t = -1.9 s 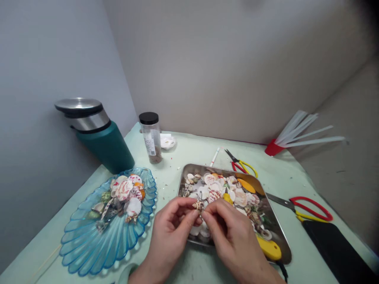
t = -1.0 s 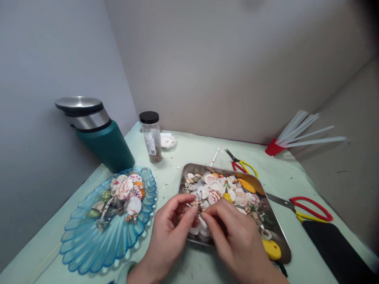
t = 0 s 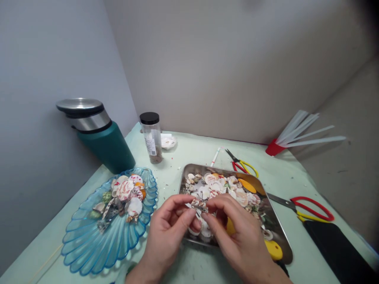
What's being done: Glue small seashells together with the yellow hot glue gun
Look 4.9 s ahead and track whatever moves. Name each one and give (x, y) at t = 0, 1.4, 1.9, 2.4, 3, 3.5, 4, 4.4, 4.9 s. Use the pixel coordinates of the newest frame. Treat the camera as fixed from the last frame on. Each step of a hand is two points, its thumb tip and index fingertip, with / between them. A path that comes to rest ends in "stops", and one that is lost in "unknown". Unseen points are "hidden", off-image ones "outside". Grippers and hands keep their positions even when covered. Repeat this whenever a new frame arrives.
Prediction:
left hand: (194, 207)/(194, 200) (193, 218)/(198, 210) (192, 217)/(198, 204) (197, 209)/(194, 209) (198, 206)/(192, 213) (204, 213)/(199, 216) (206, 215)/(198, 209) (198, 206)/(196, 206) (202, 213)/(196, 204)
right hand: (209, 214)/(207, 211) (207, 224)/(203, 206) (206, 216)/(205, 223) (206, 212)/(205, 220) (212, 209)/(209, 211) (210, 210)/(201, 207) (208, 204)/(207, 205) (207, 206)/(204, 201) (205, 210)/(204, 201)

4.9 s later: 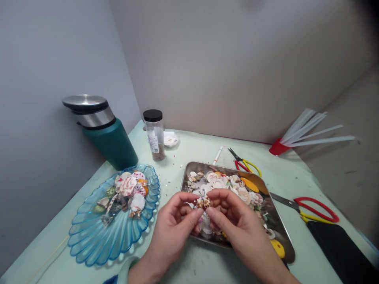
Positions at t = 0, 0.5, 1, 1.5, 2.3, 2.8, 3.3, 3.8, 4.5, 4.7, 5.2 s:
left hand: (205, 209)/(198, 201) (204, 209)/(199, 203) (199, 202)/(199, 199) (200, 203)/(200, 206) (200, 203)/(196, 208) (200, 204)/(196, 209) (203, 209)/(202, 200) (203, 211)/(201, 202) (202, 211)/(199, 198) (203, 208)/(196, 208) (198, 205)/(197, 207)
right hand: (208, 207)/(207, 198) (208, 209)/(205, 203) (209, 201)/(207, 203) (208, 202)/(206, 203) (211, 203)/(212, 213) (212, 207)/(209, 200) (211, 207)/(207, 204) (212, 208)/(209, 209) (213, 209)/(208, 204) (212, 209)/(209, 202) (214, 206)/(211, 201)

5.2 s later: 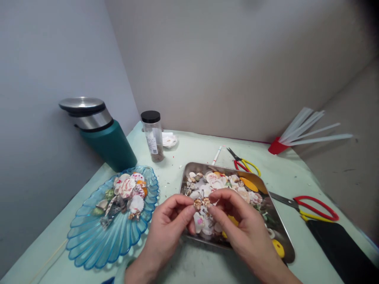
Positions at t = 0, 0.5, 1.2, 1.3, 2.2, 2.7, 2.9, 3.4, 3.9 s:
brown speckled seashell cluster on a metal clip: (202, 203) (206, 211) (208, 211) (208, 212) (202, 202) (194, 213) (197, 216) (203, 230) (208, 226)
left hand: (197, 206)/(195, 208) (200, 210)/(199, 210) (202, 214)/(199, 214) (201, 212)/(198, 212) (199, 209)/(194, 213) (198, 216)/(195, 217) (199, 220)/(197, 220) (207, 234)/(202, 227) (210, 231)/(206, 225)
right hand: (212, 207)/(210, 201) (213, 209)/(208, 211) (210, 209)/(208, 213) (210, 209)/(207, 212) (207, 207)/(207, 214) (236, 213)/(234, 213) (254, 236)/(249, 233) outside/(236, 276) outside

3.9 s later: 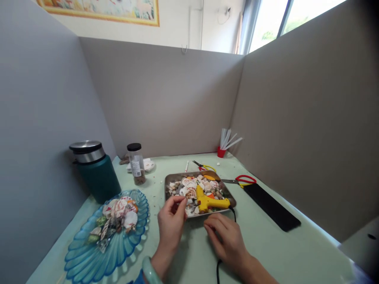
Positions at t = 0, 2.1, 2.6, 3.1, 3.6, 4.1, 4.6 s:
brown speckled seashell cluster on a metal clip: (186, 197) (122, 226) (123, 227) stops
left hand: (187, 198)/(185, 200) (117, 229)/(123, 227) (140, 211)/(145, 209) (178, 186)/(180, 186) (193, 197)/(198, 188) (179, 182)/(181, 184) (175, 188)/(179, 186)

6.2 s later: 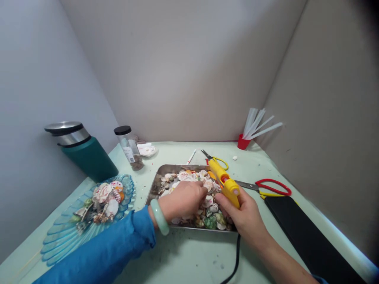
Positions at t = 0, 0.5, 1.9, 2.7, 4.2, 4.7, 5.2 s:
yellow hot glue gun: (225, 183) (223, 183) (212, 182) (211, 183) (211, 184) (211, 184) (215, 185)
left hand: (200, 199)/(202, 200) (180, 193)/(184, 192) (174, 194)/(176, 190) (172, 192)/(178, 189) (170, 187)/(175, 184) (175, 177)/(177, 170) (172, 174)/(172, 176)
right hand: (216, 192)/(219, 189) (214, 194)/(216, 192) (202, 193)/(206, 190) (203, 196)/(205, 186) stops

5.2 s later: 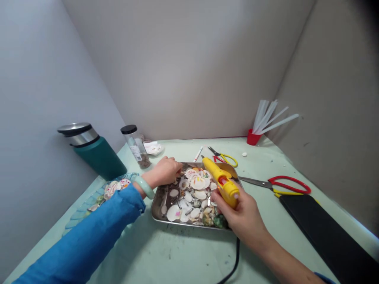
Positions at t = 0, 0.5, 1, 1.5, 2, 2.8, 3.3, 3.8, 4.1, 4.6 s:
yellow hot glue gun: (223, 182) (236, 176) (242, 173) (245, 173) (244, 175) (243, 174) (243, 174) (242, 174) (238, 175) (236, 175)
orange scallop shell: (227, 174) (227, 174) (227, 174) (223, 172) (199, 183) stops
left hand: (178, 172)/(179, 174) (193, 175)/(194, 174) (188, 171)/(189, 170) (217, 172)/(216, 172) (200, 172)/(201, 171) (205, 179)/(216, 171) (221, 174)/(220, 168) (208, 171)/(208, 167) (185, 183)/(187, 182) (173, 191)/(180, 190)
right hand: (212, 193)/(214, 185) (219, 187)/(222, 185) (224, 182)/(226, 178) (226, 182)/(227, 177) (225, 183)/(226, 175) (224, 182)/(226, 176) (224, 181)/(226, 177) (225, 182)/(226, 174) (222, 184)/(223, 175) (219, 185)/(220, 178)

